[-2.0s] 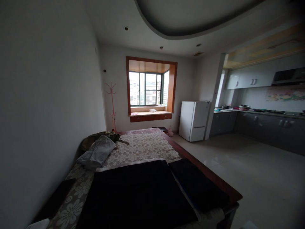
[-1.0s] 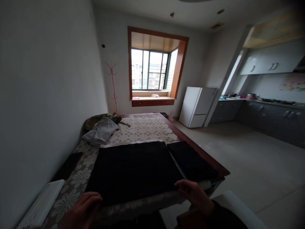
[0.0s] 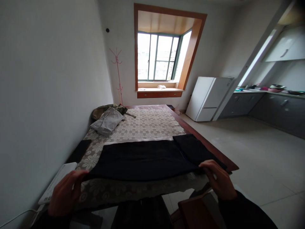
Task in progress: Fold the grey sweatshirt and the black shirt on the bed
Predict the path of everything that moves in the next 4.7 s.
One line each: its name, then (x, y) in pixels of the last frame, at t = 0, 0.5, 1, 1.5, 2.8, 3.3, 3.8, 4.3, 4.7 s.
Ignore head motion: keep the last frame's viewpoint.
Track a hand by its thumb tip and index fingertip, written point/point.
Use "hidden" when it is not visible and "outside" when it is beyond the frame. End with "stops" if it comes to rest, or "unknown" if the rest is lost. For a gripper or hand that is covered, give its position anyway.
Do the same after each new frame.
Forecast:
black shirt: (142, 162) (141, 150) (138, 151) (139, 152) (136, 151) (135, 151) (136, 151) (135, 151) (133, 152)
left hand: (83, 177)/(89, 173) (108, 137)/(110, 138) (129, 144)/(130, 139) (135, 147)/(133, 141) (110, 152)/(105, 149) (109, 153)/(104, 150) (109, 154)/(106, 153) (110, 149)/(110, 145) (104, 151)/(106, 145)
right hand: (204, 169)/(200, 168) (172, 135)/(170, 136) (144, 143)/(143, 140) (142, 148)/(143, 140) (160, 145)/(162, 139) (160, 145)/(162, 139) (160, 145)/(162, 139) (160, 146)/(162, 139) (157, 144)/(156, 139)

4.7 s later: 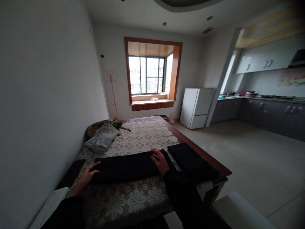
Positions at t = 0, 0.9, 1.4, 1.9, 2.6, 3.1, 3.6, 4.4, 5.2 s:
black shirt: (129, 167) (144, 166) (145, 165) (144, 165) (145, 165) (145, 163) (142, 161) (145, 167) (184, 156)
left hand: (98, 170)/(100, 163) (134, 155)/(135, 150) (135, 170)/(137, 161) (131, 168)/(125, 162) (131, 166)/(131, 160) (134, 166)/(132, 158) (129, 168)/(128, 160) (129, 170)/(130, 160) (132, 170)/(132, 163)
right hand: (151, 156)/(150, 151) (148, 155)/(147, 157) (154, 157)/(154, 153) (156, 158)/(161, 157) (157, 160)/(157, 154) (136, 198)/(134, 194) (152, 166)/(149, 163) (158, 163)/(158, 161) (196, 158)/(197, 156)

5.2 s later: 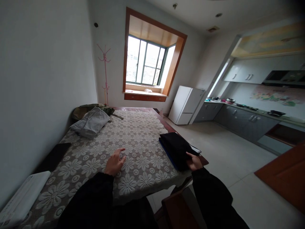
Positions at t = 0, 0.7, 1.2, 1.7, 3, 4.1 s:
left hand: (125, 157)/(125, 150) (125, 157)/(125, 150) (125, 157)/(125, 150) (125, 157)/(125, 150) (125, 157)/(126, 153) (123, 151)/(122, 147)

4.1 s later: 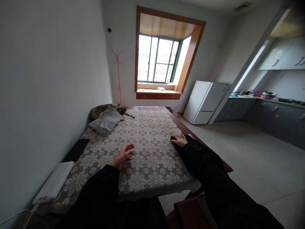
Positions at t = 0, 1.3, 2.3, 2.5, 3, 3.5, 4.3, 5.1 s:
grey sweatshirt: (106, 121) (107, 120) (124, 156) (124, 157) (122, 156) (143, 157) (141, 159) (139, 174)
left hand: (133, 149)/(133, 145) (112, 133)/(109, 128) (144, 190)/(143, 168) (140, 195)/(143, 179) (95, 154)/(101, 142) (105, 154)/(113, 147) (108, 154)/(110, 152) (99, 194)/(108, 186)
right hand: (172, 140)/(171, 137) (171, 138)/(171, 138) (164, 149)/(161, 140) (146, 186)/(136, 169) (146, 178)/(138, 174) (183, 161)/(172, 159) (166, 170)/(164, 167) (172, 172)/(173, 174)

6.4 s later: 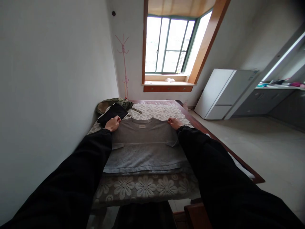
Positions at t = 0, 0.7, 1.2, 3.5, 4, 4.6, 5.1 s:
grey sweatshirt: (143, 146) (143, 147) (143, 146) (143, 162) (145, 160) (142, 163) (145, 164)
left hand: (120, 121)/(121, 121) (106, 171)/(110, 165) (98, 164)/(103, 162) unknown
right hand: (169, 123)/(168, 123) (189, 162)/(183, 159) (193, 159)/(188, 159) (170, 146)/(168, 139) (181, 126)/(183, 130) (199, 138)/(197, 130) (193, 155)/(190, 146)

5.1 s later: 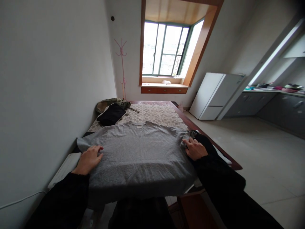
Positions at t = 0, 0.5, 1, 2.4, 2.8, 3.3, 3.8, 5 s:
grey sweatshirt: (142, 158) (142, 158) (147, 159) (155, 154) (154, 155) (148, 156) (136, 154) (128, 155)
left hand: (102, 153)/(103, 150) (90, 161)/(92, 154) (147, 151)/(148, 149) (166, 131)/(169, 127) (165, 130)/(164, 128) (157, 132)/(158, 128) (120, 148)/(119, 146) (107, 164)/(112, 157)
right hand: (186, 149)/(182, 142) (192, 145)/(194, 145) (188, 145)/(185, 133) (178, 152)/(173, 149) (177, 153)/(173, 152) (173, 156)/(173, 156) (160, 134)/(162, 130) (107, 139)/(110, 129)

